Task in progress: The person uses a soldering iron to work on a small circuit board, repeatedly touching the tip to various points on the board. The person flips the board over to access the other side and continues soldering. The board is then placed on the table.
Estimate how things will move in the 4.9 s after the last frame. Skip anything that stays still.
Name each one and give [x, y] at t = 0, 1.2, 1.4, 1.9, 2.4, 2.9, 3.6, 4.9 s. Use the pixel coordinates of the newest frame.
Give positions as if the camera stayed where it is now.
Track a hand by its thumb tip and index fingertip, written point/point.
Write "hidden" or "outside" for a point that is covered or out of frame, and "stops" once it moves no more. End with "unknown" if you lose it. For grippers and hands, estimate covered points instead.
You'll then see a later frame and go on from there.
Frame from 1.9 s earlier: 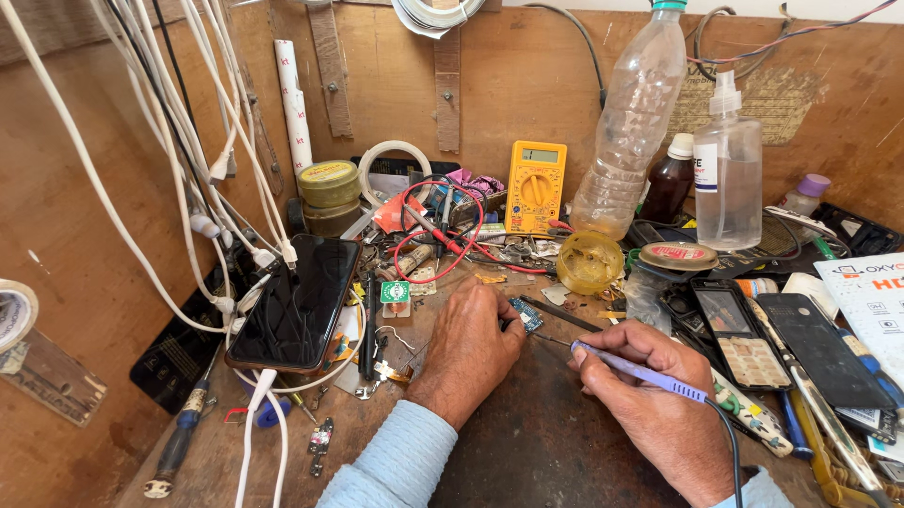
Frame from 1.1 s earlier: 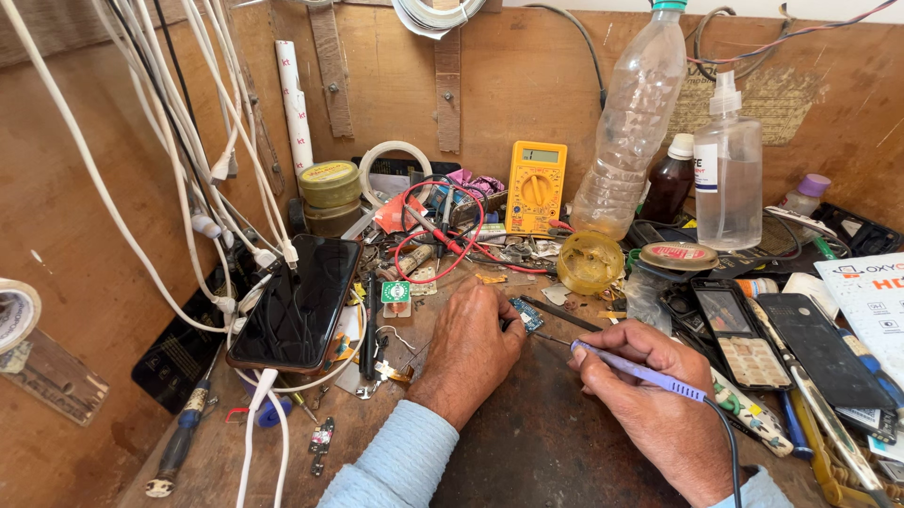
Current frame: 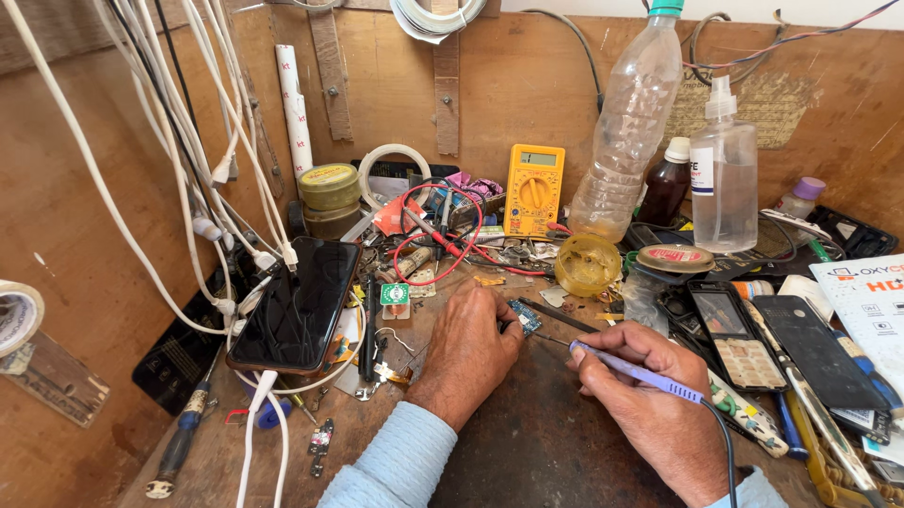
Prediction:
purple soldering iron: [629, 370] [643, 364] [650, 362] [669, 368] [667, 371] [681, 369] outside hidden
small blue circuit board: [524, 319] [517, 325] [517, 325] [513, 323] [514, 327] [508, 326] [486, 322] [499, 326]
left hand: [513, 326]/[501, 322] [501, 284]/[492, 288] [498, 284]/[488, 286] [525, 340]/[493, 300] [522, 352]/[491, 313] [513, 349]/[498, 299] [495, 331]/[469, 295] [496, 321]/[480, 294]
right hand: [583, 360]/[581, 348] [594, 349]/[598, 336] [606, 341]/[607, 332] [620, 349]/[625, 336] [621, 345]/[625, 333] [637, 345]/[639, 338] outside outside

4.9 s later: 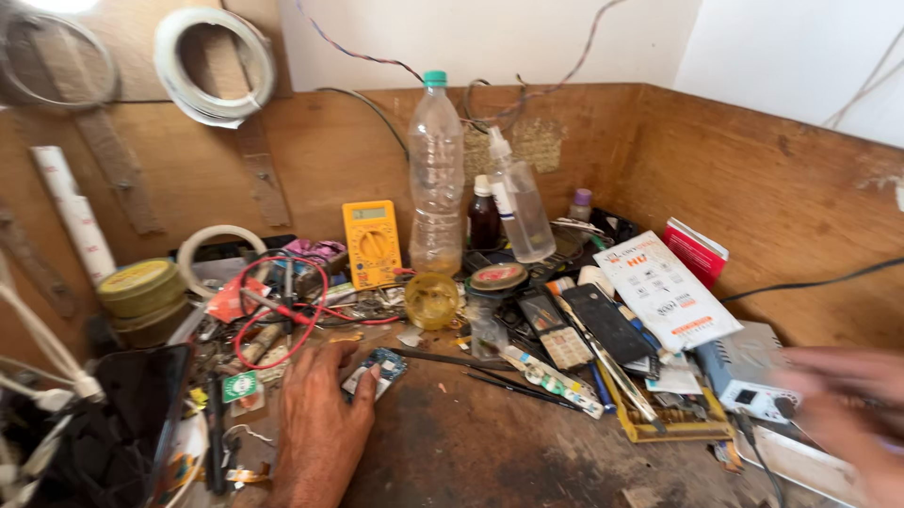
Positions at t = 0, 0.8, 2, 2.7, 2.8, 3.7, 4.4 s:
small blue circuit board: [373, 375] [384, 375] [379, 376] [391, 372] stops
blue-handled screwdriver: [637, 327] [637, 327] [637, 327] hidden hidden [492, 376] [472, 382]
left hand: [371, 371]/[350, 349] [370, 368]/[351, 340] [362, 373]/[344, 349] [407, 388]/[371, 355] [405, 390]/[371, 359] [405, 387]/[383, 353] [407, 386]/[385, 351]
right hand: [752, 376]/[747, 356] [582, 342]/[586, 335] [657, 325]/[670, 323] [650, 328]/[669, 334] [648, 327]/[667, 337] [508, 387]/[498, 359] [490, 392]/[480, 365]

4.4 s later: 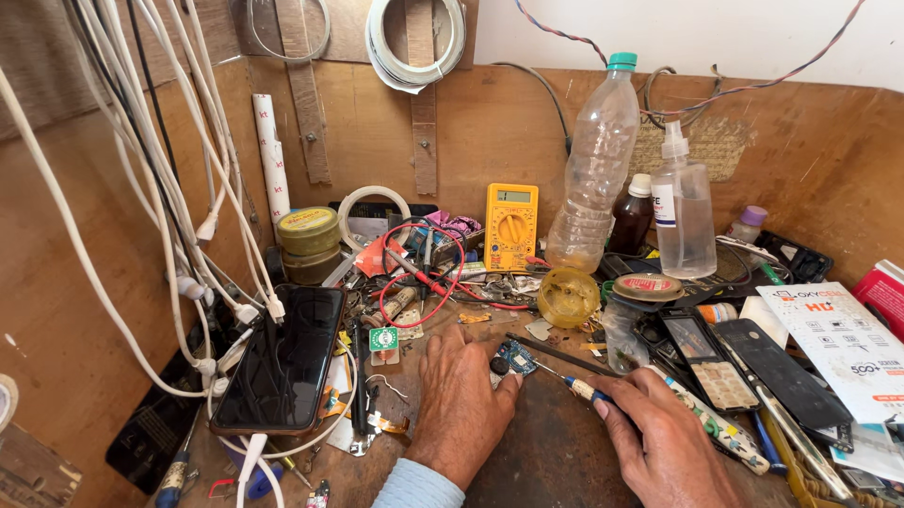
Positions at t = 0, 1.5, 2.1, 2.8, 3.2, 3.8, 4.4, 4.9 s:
purple soldering iron: hidden hidden hidden hidden outside outside outside [893, 470]
small blue circuit board: [508, 363] [510, 360] [509, 359] [496, 363] [495, 362] [477, 362] [491, 362] [503, 357]
blue-handled screwdriver: [590, 394] [597, 393] [587, 400] [900, 367] [849, 381] [779, 383] stops
left hand: [517, 379]/[498, 338] [514, 380]/[496, 337] [515, 380]/[496, 337] [501, 384]/[485, 329] [500, 383]/[486, 327] [484, 383]/[468, 337] [499, 380]/[484, 336] [511, 378]/[494, 326]
right hand: [600, 408]/[593, 376] [610, 397]/[618, 397] [603, 396]/[610, 399] [878, 369]/outside [834, 385]/[863, 384] outside outside [835, 402]/[816, 366]

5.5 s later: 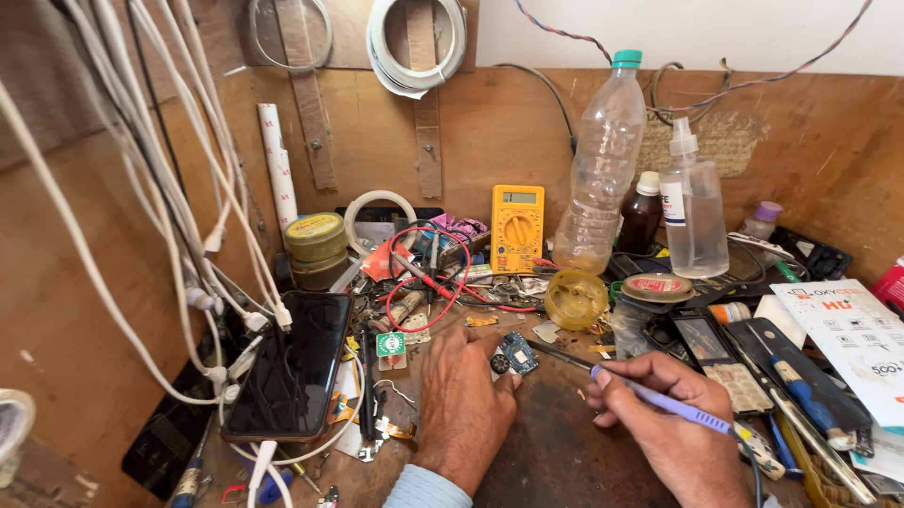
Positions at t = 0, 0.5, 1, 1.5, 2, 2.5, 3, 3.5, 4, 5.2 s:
purple soldering iron: [654, 397] [640, 406] [633, 404] [636, 404] [632, 405] [634, 406] [632, 405] stops
right hand: [606, 380]/[599, 373] [591, 394]/[587, 387] [583, 389]/[582, 388] stops

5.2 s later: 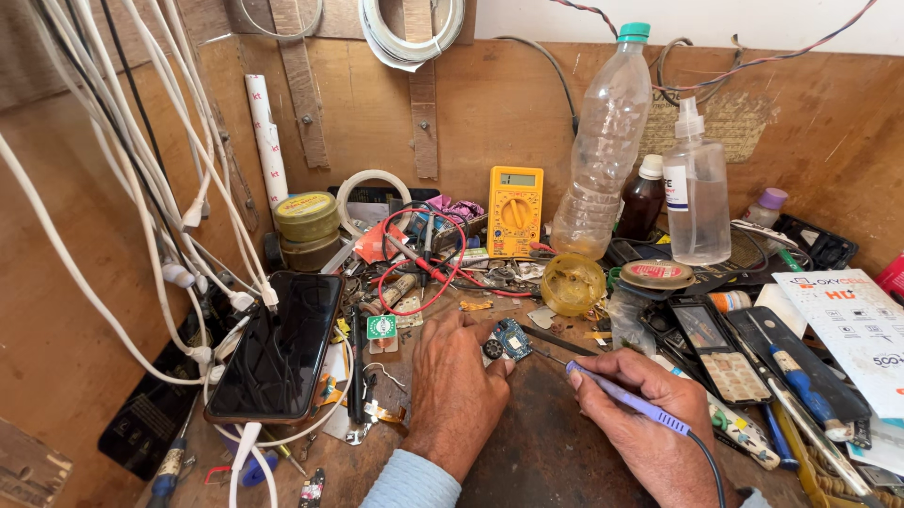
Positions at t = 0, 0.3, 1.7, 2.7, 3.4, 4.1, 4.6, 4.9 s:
purple soldering iron: [621, 394] [624, 394] [627, 397] [628, 380] [622, 380] [637, 369] [652, 381] [652, 384]
small blue circuit board: [504, 343] [504, 343] [505, 345] [513, 401] stops
left hand: [508, 366]/[493, 317] [508, 364]/[493, 316] [509, 366]/[491, 317] [436, 279]/[433, 274] [446, 336]/[441, 331] [523, 363]/[538, 351] [518, 373]/[526, 333] [518, 375]/[523, 331]
right hand: [575, 381]/[576, 371] [577, 383]/[578, 372] [580, 380]/[580, 368] [588, 364]/[596, 345] [582, 362]/[591, 344] [594, 352]/[599, 333] [601, 366]/[600, 370] [601, 371]/[601, 377]

